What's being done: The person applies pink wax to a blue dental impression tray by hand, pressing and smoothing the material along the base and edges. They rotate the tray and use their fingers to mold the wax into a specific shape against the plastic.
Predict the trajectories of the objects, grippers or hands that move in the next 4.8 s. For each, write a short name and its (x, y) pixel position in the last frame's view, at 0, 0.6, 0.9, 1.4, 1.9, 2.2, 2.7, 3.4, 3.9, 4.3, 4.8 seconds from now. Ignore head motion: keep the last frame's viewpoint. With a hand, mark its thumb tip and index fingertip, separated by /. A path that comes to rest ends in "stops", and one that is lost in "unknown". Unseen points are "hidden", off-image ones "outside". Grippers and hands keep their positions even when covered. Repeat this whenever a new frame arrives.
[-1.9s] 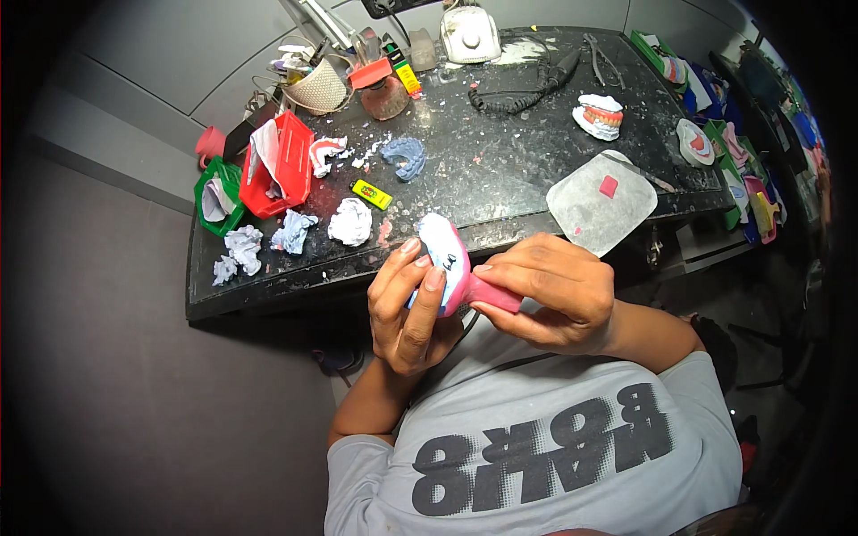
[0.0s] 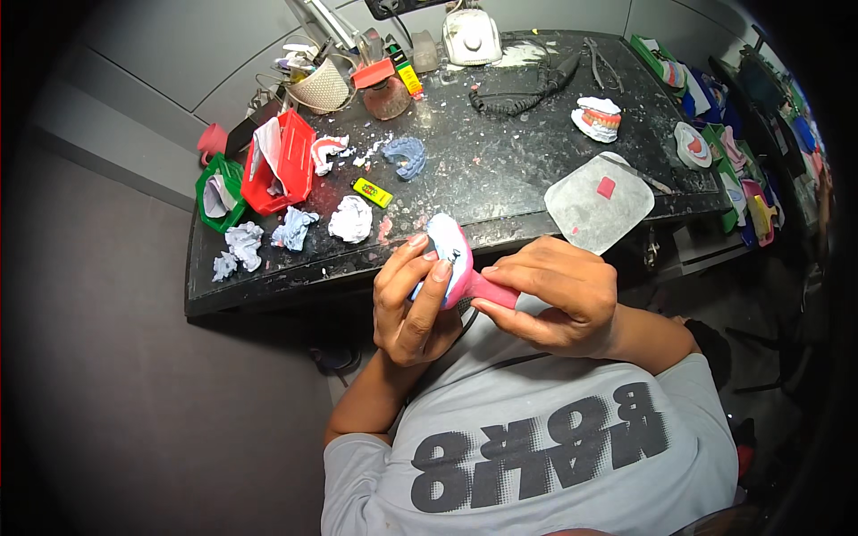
blue dental cast with pink handled tray: (452, 264) (457, 260) (461, 258) (464, 256) (464, 255) (464, 254) (473, 253) (479, 257) (479, 258) (470, 252) (471, 255)
left hand: (443, 279)/(447, 262) (446, 272)/(456, 255) (447, 270)/(458, 254) (452, 270)/(467, 250) (450, 268)/(465, 248) (454, 261)/(458, 241) (482, 262)/(472, 228) (485, 273)/(475, 236) (486, 272)/(474, 231) (481, 260)/(467, 227) (487, 265)/(474, 232)
right hand: (487, 305)/(496, 274) (491, 298)/(498, 271) (491, 296)/(498, 270) (493, 294)/(500, 268) (496, 293)/(503, 269) (495, 299)/(503, 253) (498, 283)/(484, 238) (490, 280)/(480, 258) (490, 280)/(481, 255) (503, 274)/(499, 255) (504, 273)/(501, 259)

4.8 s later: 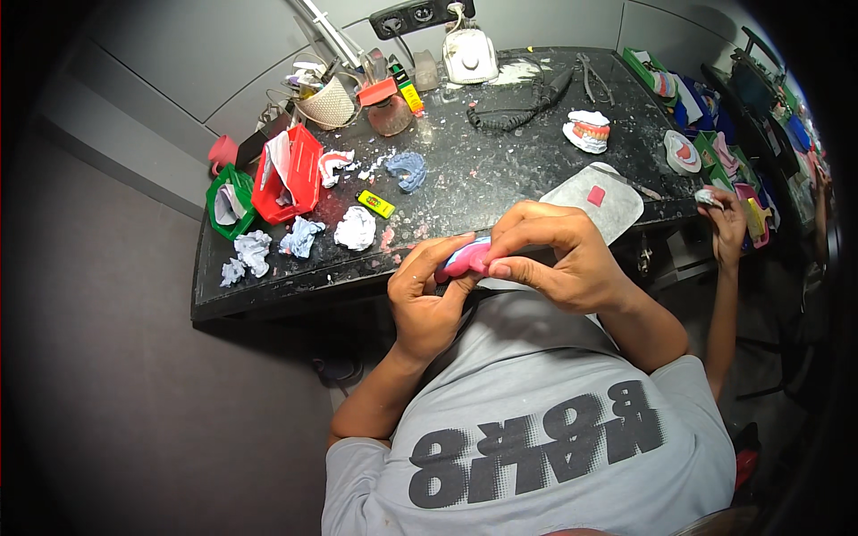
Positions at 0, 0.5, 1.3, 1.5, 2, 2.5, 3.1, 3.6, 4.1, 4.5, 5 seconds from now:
blue dental cast with pink handled tray: (466, 259) (467, 260) (485, 259) (483, 252) (488, 259) (506, 277) (514, 290) (510, 295) (504, 307) stops
right hand: (496, 273)/(494, 260) (495, 262)/(500, 259) (509, 271)/(497, 239) (504, 263)/(495, 245) (536, 268)/(526, 234) (542, 252)/(526, 236) (547, 285)/(536, 261) (546, 286)/(538, 258) (550, 284)/(536, 271) (546, 285)/(537, 269) (546, 283)/(542, 261)

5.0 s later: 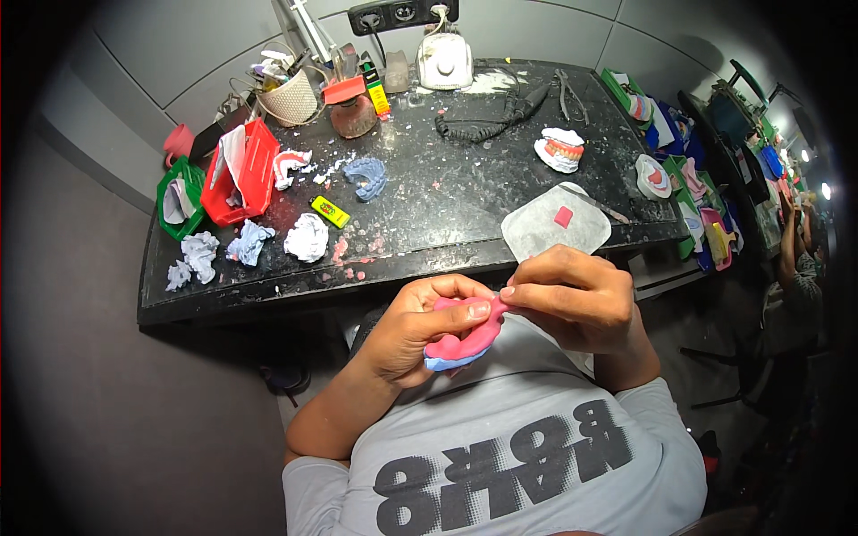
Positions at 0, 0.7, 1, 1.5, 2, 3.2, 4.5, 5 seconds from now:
blue dental cast with pink handled tray: (465, 334) (474, 316) (473, 316) (468, 318) (464, 328) (442, 265) (452, 271) (428, 294)
left hand: (481, 306)/(490, 298) (464, 285)/(480, 282) (463, 285)/(479, 282) (481, 302)/(477, 285) (475, 305)/(480, 291) (437, 267)/(430, 234) (440, 266)/(429, 239) (408, 265)/(447, 251)
right hand: (512, 309)/(510, 289) (510, 311)/(499, 283) (510, 316)/(500, 286) (513, 316)/(503, 282) (517, 312)/(509, 292) (485, 284)/(471, 244) (467, 287)/(452, 236) (468, 303)/(455, 241)

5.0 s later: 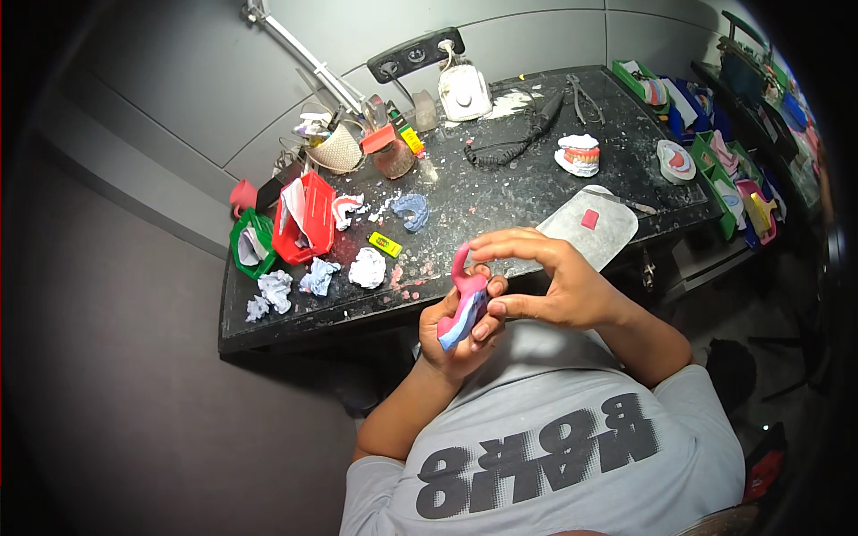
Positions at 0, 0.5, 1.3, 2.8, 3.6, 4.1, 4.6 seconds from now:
blue dental cast with pink handled tray: (465, 304) (463, 302) (477, 283) (433, 172) (443, 196) stops
left hand: (448, 282)/(480, 266) (445, 269)/(489, 263) (422, 255)/(507, 260) (380, 118)/(459, 181) (396, 129)/(463, 206) (399, 130)/(465, 210) (402, 130)/(469, 210)
right hand: (498, 308)/(481, 256) (489, 312)/(484, 278) (499, 295)/(508, 267) (471, 174)/(442, 129) (470, 193)/(457, 172) (473, 197)/(461, 173) (478, 195)/(466, 174)

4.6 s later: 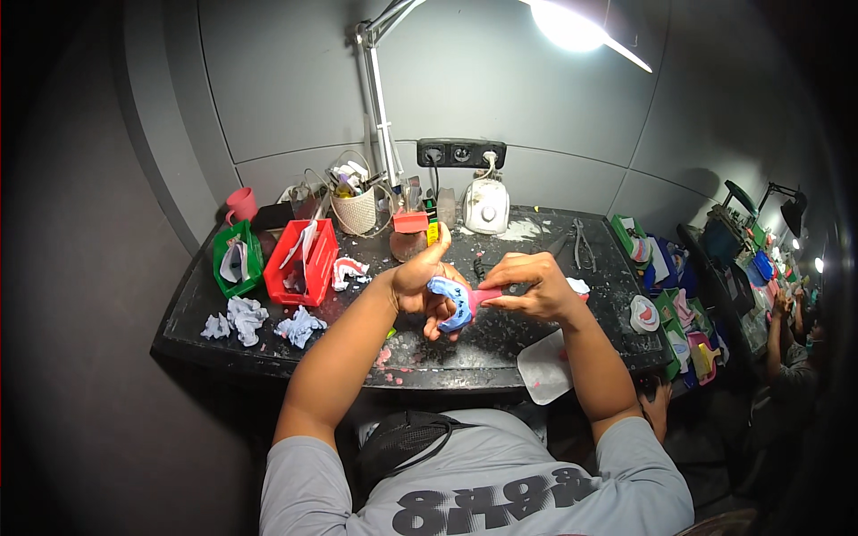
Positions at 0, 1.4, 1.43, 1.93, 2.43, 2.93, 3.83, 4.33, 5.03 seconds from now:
left hand: (437, 223)/(468, 317) (449, 231)/(465, 315) (448, 230)/(465, 315) (446, 230)/(469, 315) (469, 255)/(488, 302) (470, 263)/(487, 304) (462, 249)/(481, 310) (462, 246)/(477, 317) (461, 245)/(476, 318)
right hand: (489, 309)/(485, 288) (495, 304)/(487, 287) (495, 305)/(486, 287) (488, 307)/(481, 286) (498, 275)/(491, 266) (494, 279)/(490, 271) (495, 299)/(485, 274) (491, 302)/(485, 281) (496, 303)/(491, 278)

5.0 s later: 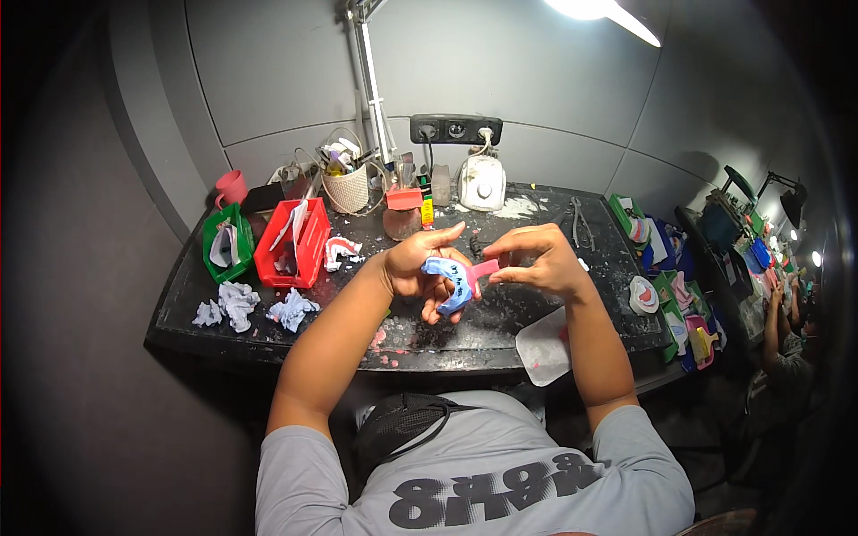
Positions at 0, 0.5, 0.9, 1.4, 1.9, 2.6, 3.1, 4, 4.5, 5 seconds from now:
right hand: (494, 281)/(489, 255) (498, 274)/(494, 252) (500, 269)/(494, 252) (502, 263)/(498, 251) (502, 267)/(495, 253) (502, 266)/(495, 255) (500, 259)/(496, 255) (498, 262)/(499, 255) (499, 266)/(499, 254) (494, 278)/(490, 255)

